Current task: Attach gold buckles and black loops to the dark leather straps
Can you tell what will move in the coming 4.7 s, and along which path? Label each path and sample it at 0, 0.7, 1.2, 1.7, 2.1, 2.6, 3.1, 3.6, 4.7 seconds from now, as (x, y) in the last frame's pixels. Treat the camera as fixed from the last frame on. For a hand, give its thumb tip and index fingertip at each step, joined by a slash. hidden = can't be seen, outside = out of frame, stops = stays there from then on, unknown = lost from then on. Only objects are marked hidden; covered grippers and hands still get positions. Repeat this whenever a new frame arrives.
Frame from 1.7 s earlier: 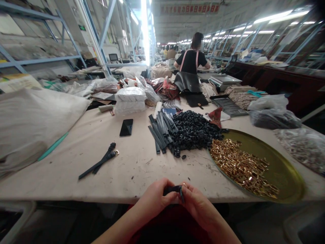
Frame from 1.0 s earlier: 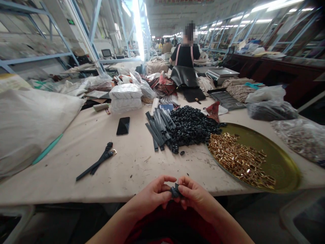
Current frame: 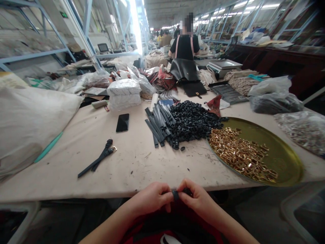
dark leather strap with gold buckle: (175, 196) (169, 201) (171, 200) (167, 196) (159, 199) (140, 173) (97, 157) stops
dark leather strap: hidden hidden hidden hidden hidden hidden (154, 141) (144, 151) (162, 194)
small black loop: (183, 148) (183, 148) (183, 148) (183, 148) (183, 148) (183, 148) (183, 148) (183, 148) (186, 160)
left hand: (174, 197)/(173, 205) (171, 198)/(170, 206) (171, 196)/(171, 208) (170, 198)/(169, 207) (168, 201)/(169, 210) (144, 171)/(146, 173) (151, 140)/(154, 136) (150, 151)/(152, 151) (167, 173)/(164, 171)
right hand: (180, 194)/(179, 195) (180, 196)/(178, 199) (181, 196)/(178, 199) (178, 195)/(176, 199) (178, 198)/(171, 191) (171, 173)/(167, 163) (182, 156)/(179, 155) (184, 155)/(181, 153) (187, 162)/(186, 160)

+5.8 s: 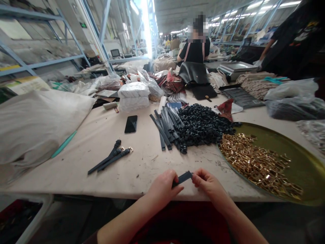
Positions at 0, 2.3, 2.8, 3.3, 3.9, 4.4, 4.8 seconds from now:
dark leather strap: (179, 180) (187, 164) (184, 172) (181, 180) (179, 185) stops
gold buckle: hidden (207, 159) (198, 165) (189, 172) (178, 188) stops
left hand: (179, 185)/(177, 184) (194, 169)/(191, 172) unknown
right hand: (193, 175)/(196, 181) (213, 159)/(210, 160) unknown

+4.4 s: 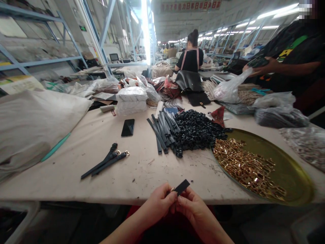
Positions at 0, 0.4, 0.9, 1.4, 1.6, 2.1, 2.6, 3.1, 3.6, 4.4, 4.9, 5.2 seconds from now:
dark leather strap: (178, 189) (177, 189) (178, 190) (176, 181) (175, 177) (170, 167) (173, 180) (173, 186) (173, 192) (177, 196) (175, 215) (174, 224)
gold buckle: (174, 190) (174, 189) (176, 190) (175, 179) hidden hidden hidden (175, 184) (182, 189) (189, 191) (190, 207) (191, 212)
small black loop: hidden hidden hidden hidden hidden (186, 158) (180, 178) (179, 186) (181, 195) (180, 194) (179, 210) (179, 215)
left hand: (177, 192)/(175, 199) (178, 192)/(175, 199) (178, 194)/(177, 202) (177, 185)/(177, 182) (177, 178)/(178, 181) (173, 167)/(171, 172) (178, 180)/(176, 188) (176, 188)/(178, 180) (178, 193)/(171, 189) (182, 199)/(188, 191) (181, 217)/(192, 213) (181, 223)/(193, 214)
right hand: (175, 197)/(173, 191) (176, 195)/(176, 188) (178, 192)/(178, 192) (179, 182)/(180, 188) (187, 156)/(187, 160) (185, 159)/(185, 160) (182, 178)/(180, 177) (186, 182)/(182, 186) (182, 192)/(182, 196) (182, 189)/(181, 189) (183, 205)/(183, 209) (182, 210)/(181, 212)

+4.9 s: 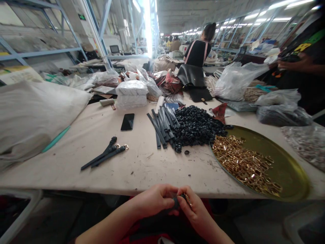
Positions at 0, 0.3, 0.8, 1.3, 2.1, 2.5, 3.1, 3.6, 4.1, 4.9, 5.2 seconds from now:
dark leather strap: (172, 205) (169, 213) (175, 200) (174, 196) (113, 156) stops
dark leather strap: hidden hidden hidden hidden (158, 139) (158, 151) (163, 169) (169, 176) (166, 187) (171, 183) (169, 187)
gold buckle: (186, 199) (186, 203) (190, 199) (187, 196) (128, 146) stops
small black loop: (187, 152) (187, 152) (187, 152) (187, 152) (187, 152) (187, 152) (187, 152) (190, 164) (190, 173) stops
dark leather strap: hidden hidden hidden hidden hidden (156, 137) (154, 150) stops
left hand: (177, 208)/(188, 204) (177, 213)/(189, 205) (178, 201)/(178, 211) (176, 198)/(174, 211) (156, 142)/(160, 138) (160, 154)/(159, 153) (160, 168)/(163, 165) (166, 182)/(165, 182) (173, 187)/(175, 182) (172, 181)/(171, 188) (173, 184)/(175, 186)

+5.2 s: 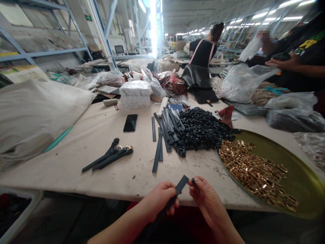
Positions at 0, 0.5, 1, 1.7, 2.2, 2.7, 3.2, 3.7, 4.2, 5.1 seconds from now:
dark leather strap: (173, 196) (177, 190) (177, 194) (181, 180) (179, 183) (187, 185) (186, 172) (172, 175) (177, 184) (183, 192)
small black loop: (193, 182) (190, 183) (183, 193) hidden hidden hidden hidden hidden hidden hidden
gold buckle: hidden hidden hidden hidden hidden hidden (213, 159) (186, 179) (185, 187) (181, 194)
left hand: (177, 192)/(179, 195) (178, 193)/(181, 195) (179, 194)/(177, 202) (183, 182)/(183, 182) (181, 185)/(182, 192) (188, 189)/(188, 197) (190, 175)/(189, 182) (181, 175)/(182, 178) (182, 186)/(182, 192) (184, 196)/(182, 204)
right hand: (195, 178)/(195, 180) (193, 182)/(191, 178) (185, 193)/(183, 188) (193, 186)/(194, 170) (229, 154)/(226, 156) (223, 154)/(225, 154) (214, 162)/(214, 160) (184, 188)/(184, 171) (186, 186)/(185, 183) (186, 191)/(183, 197)

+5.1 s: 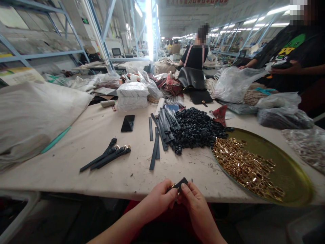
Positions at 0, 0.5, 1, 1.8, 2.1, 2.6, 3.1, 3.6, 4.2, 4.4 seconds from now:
dark leather strap: (178, 186) (179, 189) (179, 190) (178, 183) (177, 178) (174, 176) (173, 178) (174, 179) (174, 175) (175, 172)
small black loop: hidden hidden hidden hidden hidden hidden (199, 152) (200, 154) (195, 156) (190, 163)
left hand: (179, 189)/(176, 197) (179, 193)/(177, 201) (177, 192)/(175, 200) (175, 187)/(173, 193) (176, 178)/(177, 178) (172, 177)/(172, 182) (172, 178)/(171, 183) (173, 179)/(172, 184) (173, 176)/(173, 181) (175, 172)/(175, 177)
right hand: (181, 185)/(178, 191) (179, 190)/(180, 193) (179, 192)/(179, 195) (175, 183)/(179, 188) (184, 163)/(182, 166) (197, 151)/(196, 152) (198, 155)/(200, 151) (201, 156)/(198, 153) (196, 157)/(194, 157) (190, 164)/(191, 166)

